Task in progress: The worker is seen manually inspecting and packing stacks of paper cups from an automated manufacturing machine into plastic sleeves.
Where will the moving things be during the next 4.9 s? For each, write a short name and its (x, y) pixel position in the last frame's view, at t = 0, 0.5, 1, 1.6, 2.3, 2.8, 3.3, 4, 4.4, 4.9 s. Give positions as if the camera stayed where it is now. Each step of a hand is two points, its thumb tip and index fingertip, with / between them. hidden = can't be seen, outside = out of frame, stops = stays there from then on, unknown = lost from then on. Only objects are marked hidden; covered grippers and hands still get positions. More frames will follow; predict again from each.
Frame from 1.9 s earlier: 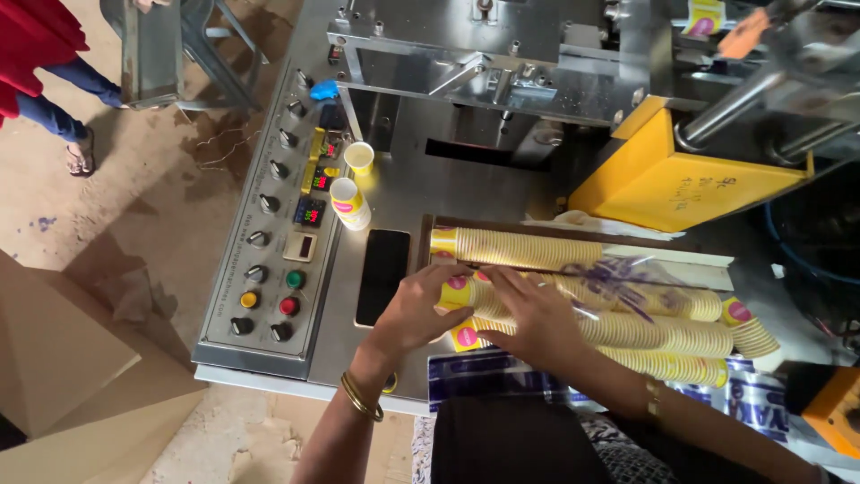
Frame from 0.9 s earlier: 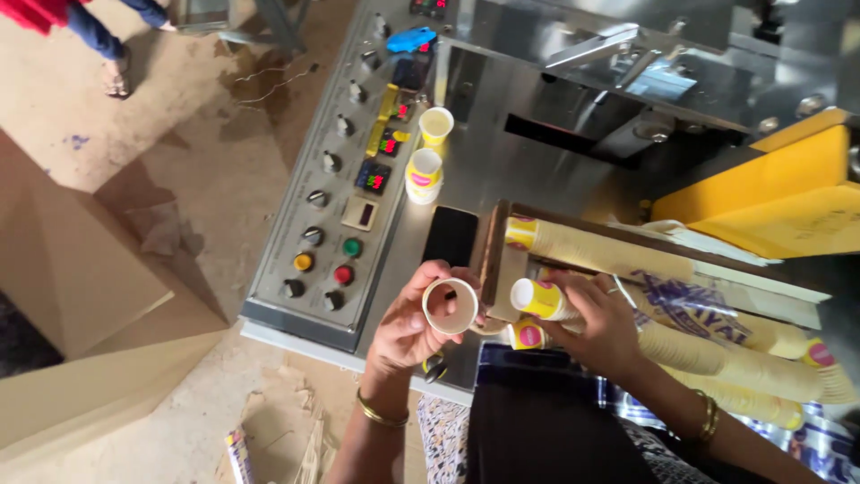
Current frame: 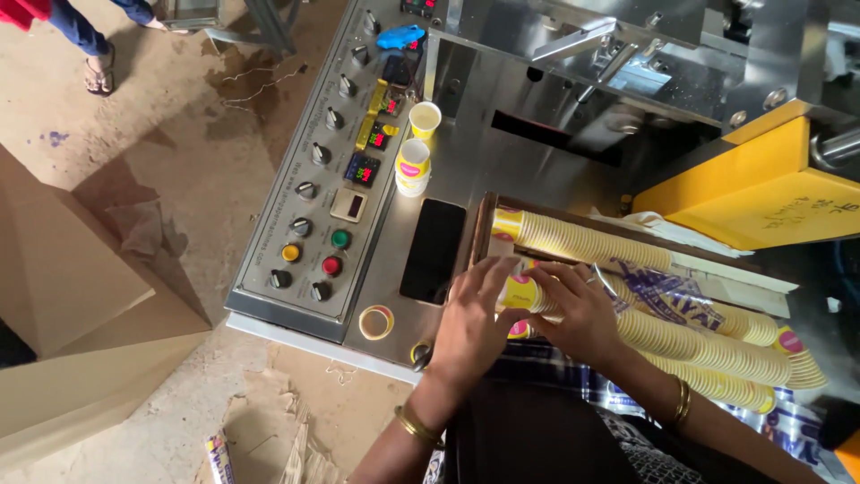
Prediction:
yellow paper cup: (521, 292) (467, 271) (511, 291) hidden hidden hidden hidden hidden hidden hidden
long curved stack of yellow paper cups: (654, 335) (660, 335) (660, 332) (682, 330) stops
clear plastic sleeve with purple print: (665, 293) (665, 293) (665, 293) (665, 293) (759, 367) (726, 400) (719, 379) (728, 340) (742, 310) outside
left hand: (518, 307)/(505, 263) (459, 285)/(461, 252) (488, 298)/(503, 266) (524, 319)/(530, 275) outside (853, 456)/outside (851, 480)/outside outside outside (582, 306)/(587, 292)
right hand: (526, 312)/(530, 269) (522, 317)/(540, 274) (527, 321)/(538, 274) (592, 292)/(603, 245) outside outside (856, 458)/(854, 451) outside outside outside

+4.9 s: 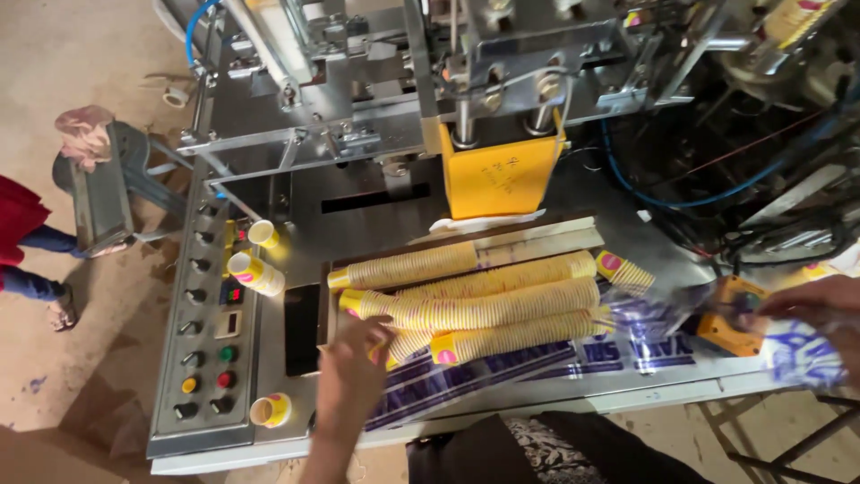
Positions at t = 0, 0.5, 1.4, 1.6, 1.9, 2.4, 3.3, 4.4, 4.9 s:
stack of yellow paper cups: (406, 266) (401, 277) (402, 346) (443, 347) (519, 356) (544, 354) (592, 447) outside (551, 462)
clear plastic sleeve with purple print: (759, 339) (544, 334) (549, 371) (614, 306) (601, 273) (500, 145) (580, 421) (572, 432) (549, 425)
left hand: (392, 337)/(391, 324) (338, 310)/(339, 271) (370, 265)/(369, 237) (415, 252)/(413, 212) (526, 273)/(520, 215) (552, 296)/(539, 240) (585, 445)/(557, 440) outside/(559, 466) (538, 467)/(555, 458)
right hand: (750, 322)/(726, 298) (470, 278)/(475, 284) (548, 338)/(544, 329) (578, 246)/(590, 228) (551, 202)/(583, 194) (604, 285)/(625, 290) outside (687, 482)/outside outside

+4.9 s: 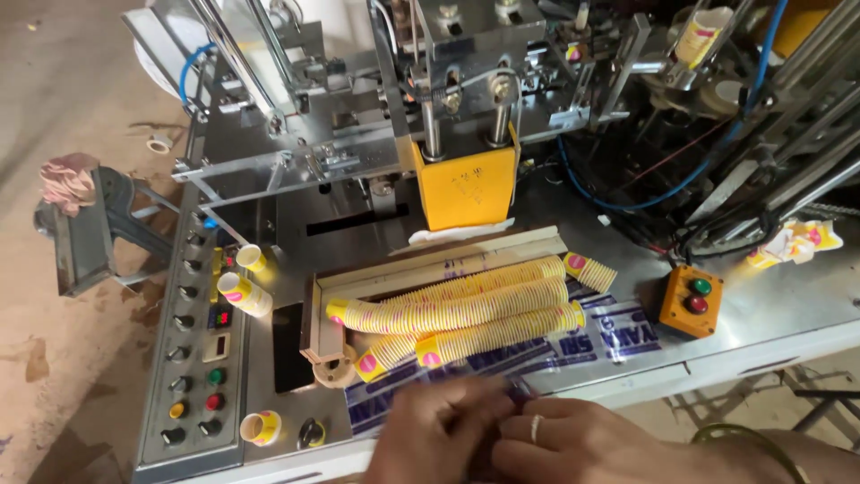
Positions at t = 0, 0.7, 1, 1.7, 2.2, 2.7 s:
stack of yellow paper cups: (511, 410) (469, 395) (473, 386) (451, 374) (386, 433) outside
clear plastic sleeve with purple print: (515, 395) (483, 372) (474, 371) (453, 373) (394, 428) outside
left hand: (495, 405)/(510, 399) (482, 379)/(491, 358) (468, 391)/(465, 372) (431, 386)/(429, 379) (392, 449)/(357, 399) outside
right hand: outside/(519, 475) (500, 395)/(493, 372) (489, 382)/(493, 360) (480, 395)/(486, 383) (447, 420)/(439, 416) (481, 343)/(463, 335)

